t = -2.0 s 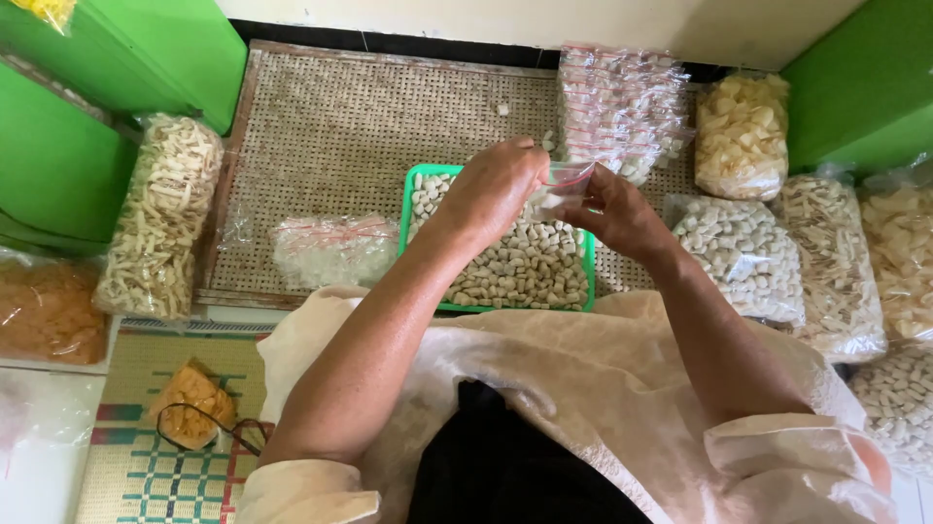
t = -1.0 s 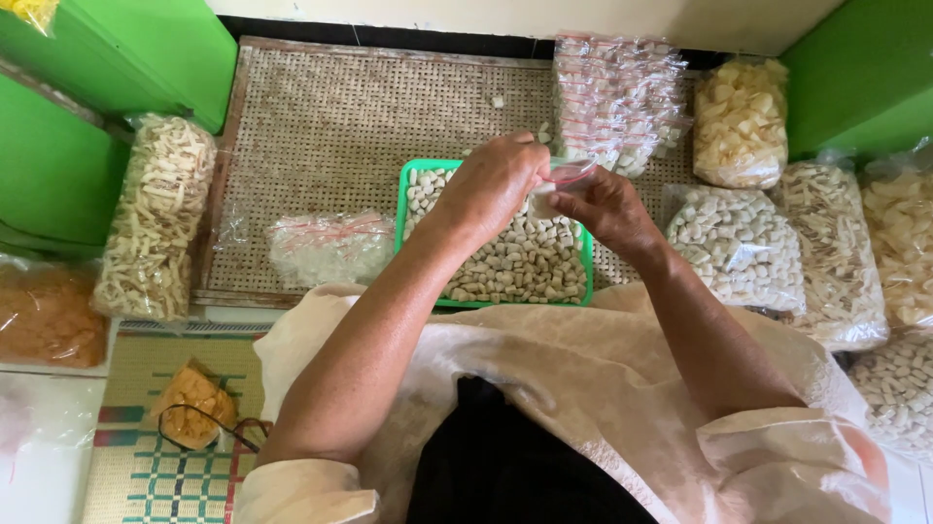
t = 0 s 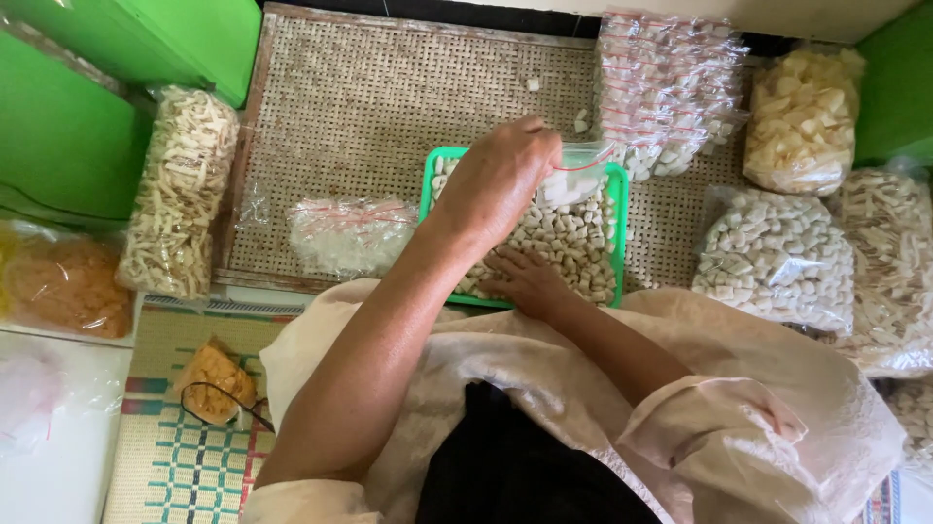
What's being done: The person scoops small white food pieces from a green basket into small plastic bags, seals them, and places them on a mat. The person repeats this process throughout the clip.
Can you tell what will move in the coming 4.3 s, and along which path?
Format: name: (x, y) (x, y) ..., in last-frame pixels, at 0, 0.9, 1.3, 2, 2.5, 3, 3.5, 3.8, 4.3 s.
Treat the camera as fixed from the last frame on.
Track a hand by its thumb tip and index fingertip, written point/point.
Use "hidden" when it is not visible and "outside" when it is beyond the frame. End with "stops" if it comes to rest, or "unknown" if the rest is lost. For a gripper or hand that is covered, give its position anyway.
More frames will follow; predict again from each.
small clear zip bag with red seal: (577, 175) (573, 177) (573, 175) (585, 194) (590, 215) (586, 218) (595, 206) (600, 194) (599, 188)
pinch of small white food pieces: hidden hidden hidden (641, 159) (596, 187) (593, 190) hidden hidden hidden
left hand: (543, 167)/(540, 177) (538, 168)/(538, 175) (539, 170)/(537, 177) (548, 186)/(550, 194) (560, 205)/(561, 208) (573, 209)/(568, 209) (574, 197)/(569, 203) (573, 186)/(563, 193) (569, 181)/(557, 187)
right hand: (501, 290)/(485, 283) (518, 265)/(512, 264) (517, 266)/(513, 263) (645, 166)/(642, 143) (609, 194)/(599, 188) (604, 198)/(595, 200) (634, 207)/(614, 179) (595, 222)/(620, 132) (610, 201)/(606, 180)

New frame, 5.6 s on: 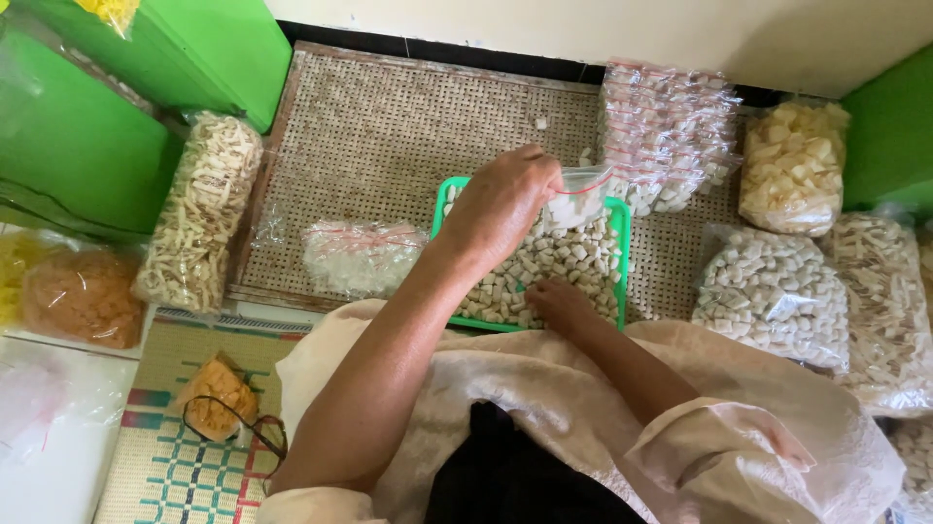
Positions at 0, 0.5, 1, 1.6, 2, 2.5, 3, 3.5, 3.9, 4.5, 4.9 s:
small clear zip bag with red seal: (579, 196) (573, 205) (566, 205) (563, 199) (564, 203) (571, 216) (584, 244) (580, 222) (571, 204) (565, 208) (568, 212)
pinch of small white food pieces: hidden hidden hidden hidden hidden (608, 192) (584, 227) hidden hidden hidden hidden
small white food piece: hidden hidden hidden hidden hidden hidden hidden hidden hidden (587, 239) (614, 157)
left hand: (549, 190)/(542, 199) (544, 197)/(539, 208) (536, 198)/(531, 206) (533, 196)/(529, 201) (534, 199)/(530, 206) (541, 209)/(540, 219) (559, 226)/(562, 234) (550, 217)/(554, 224) (536, 198)/(535, 205) (537, 196)/(530, 210) (539, 211)/(534, 214)
right hand: (539, 308)/(528, 300) (556, 288)/(550, 278) (545, 279)/(538, 277) (512, 298)/(504, 289) (530, 296)/(528, 288) (614, 197)/(610, 179) (600, 227)/(587, 224) (629, 191)/(605, 182) (594, 247)/(583, 235) (574, 251)/(575, 239) (618, 174)/(631, 142)

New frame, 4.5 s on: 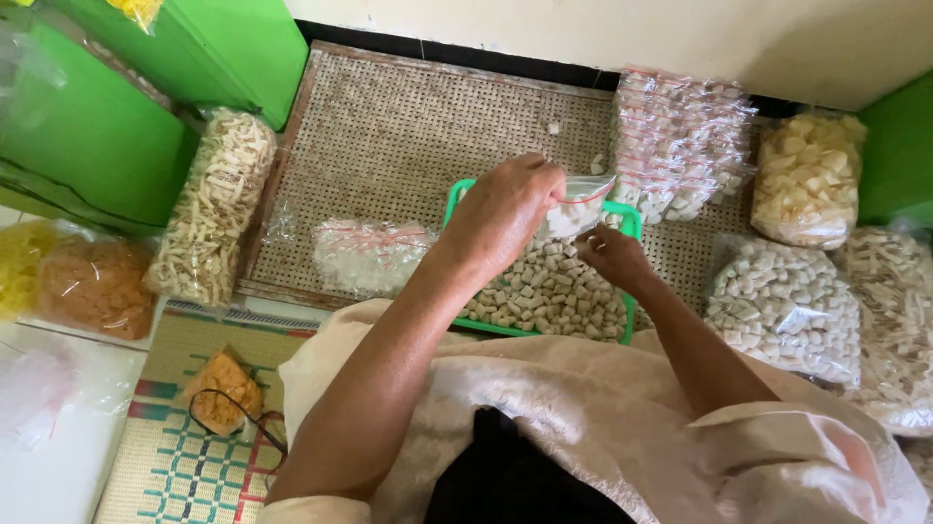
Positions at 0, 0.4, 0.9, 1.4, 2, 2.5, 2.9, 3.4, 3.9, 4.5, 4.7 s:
small clear zip bag with red seal: (577, 207) (581, 212) (585, 230) (596, 223) (592, 253) (602, 286) (708, 233) (736, 213) (718, 216) (727, 181) (727, 181)
small white food piece: (596, 242) (629, 157) (584, 202) hidden hidden hidden hidden hidden hidden hidden hidden
left hand: (550, 194)/(543, 207) (551, 209)/(547, 212) (558, 222)/(570, 209) (566, 221)/(567, 219) (584, 237)/(581, 233) (577, 292)/(581, 286) (524, 314)/(538, 313) (464, 349)/(487, 336) (462, 366)/(475, 352) (492, 353)/(498, 351) (468, 323)/(463, 330)
right hand: (582, 254)/(584, 241) (631, 175)/(646, 143) (589, 204)/(592, 196) (606, 240)/(609, 181) (593, 240)/(595, 228) (609, 293)/(612, 285) (723, 236)/(724, 230) (754, 211)/(756, 212) (735, 216)/(734, 211) (743, 241)/(728, 222) (750, 313)/(721, 289)

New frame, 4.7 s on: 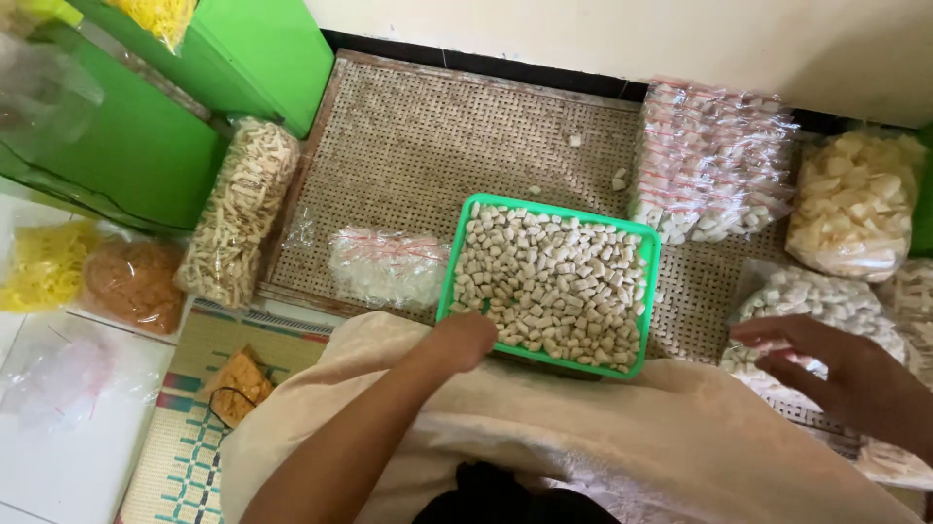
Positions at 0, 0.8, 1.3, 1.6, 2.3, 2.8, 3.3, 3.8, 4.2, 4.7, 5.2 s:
small clear zip bag with red seal: hidden hidden hidden (432, 264) (418, 206) (671, 227) (627, 270) (619, 260) (617, 257) (622, 258) (638, 235)
left hand: (473, 345)/(468, 352) (466, 286)/(429, 269) (430, 284)/(418, 266) (435, 281)/(424, 266) (415, 209)/(405, 190) (642, 224)/(646, 224) (640, 270)/(637, 216) (632, 243)/(638, 230) (635, 262)/(608, 247) (644, 262)/(618, 243) (623, 261)/(601, 248)
right hand: (768, 364)/(739, 334) (813, 380)/(785, 354) (809, 374)/(784, 350) (813, 381)/(787, 353) (776, 325)/(750, 305) (709, 212)/(674, 174) (635, 256)/(628, 216) (653, 253)/(656, 204) (662, 252)/(669, 208) (647, 261)/(649, 251) (675, 241)/(673, 230)

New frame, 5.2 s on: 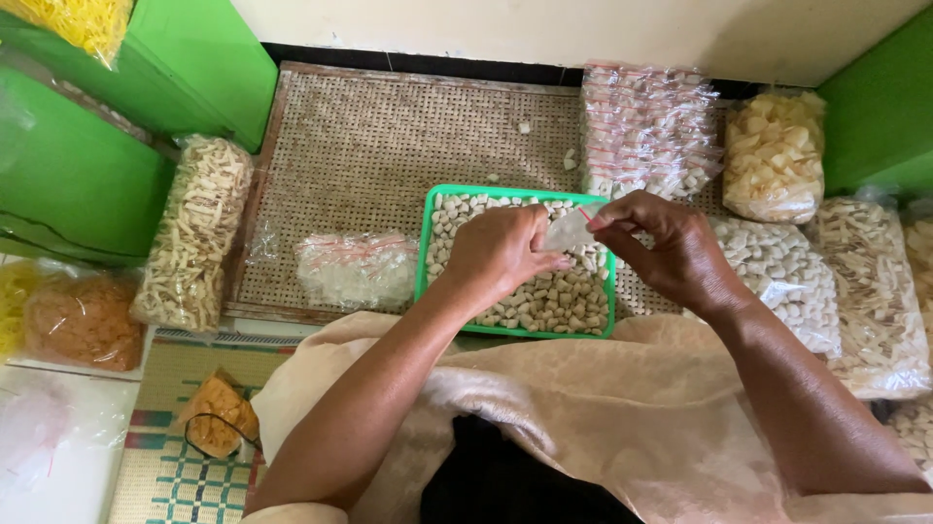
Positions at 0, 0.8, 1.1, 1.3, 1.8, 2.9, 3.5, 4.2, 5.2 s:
small clear zip bag with red seal: (567, 233) (570, 246) (548, 248) (531, 224) (477, 181) (485, 185) (533, 219) (540, 229) (544, 209)
pinch of small white food pieces: hidden hidden hidden hidden hidden hidden (540, 185) (538, 212) hidden
left hand: (559, 258)/(537, 249) (531, 241)/(548, 228) (516, 237)/(531, 236) (491, 219)/(505, 220) (441, 197)/(445, 191) (448, 201)/(452, 188) (489, 221)/(505, 221) (504, 225)/(518, 230) (511, 210)/(506, 214)
right hand: (599, 235)/(595, 226) (576, 229)/(567, 231) (570, 241)/(568, 241) (564, 226)/(553, 206) (476, 288)/(469, 282) (521, 258)/(524, 253) (548, 201)/(554, 175) (548, 206)/(535, 206) (552, 233)/(549, 215)

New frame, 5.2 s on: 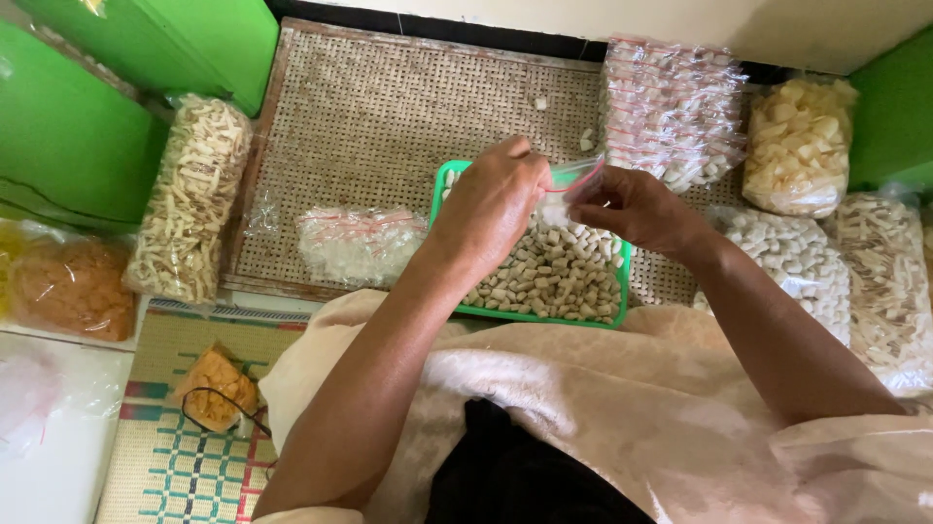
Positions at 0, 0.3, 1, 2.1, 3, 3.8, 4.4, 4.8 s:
small clear zip bag with red seal: (569, 192) (551, 177) (550, 177) (545, 185) (560, 203) (567, 217) stops
pinch of small white food pieces: hidden hidden hidden hidden (629, 155) (571, 201) stops
left hand: (536, 192)/(531, 197) (515, 183)/(514, 189) (514, 188)/(516, 190) (506, 194)/(511, 195) (520, 199)/(526, 212) (521, 217)/(543, 218) stops
right hand: (574, 218)/(571, 199) (597, 264)/(591, 226) (569, 247)/(562, 226) (547, 268)/(542, 262) (624, 168)/(621, 130) (600, 204)/(582, 210) (608, 214)/(565, 211) (593, 225)/(566, 221)

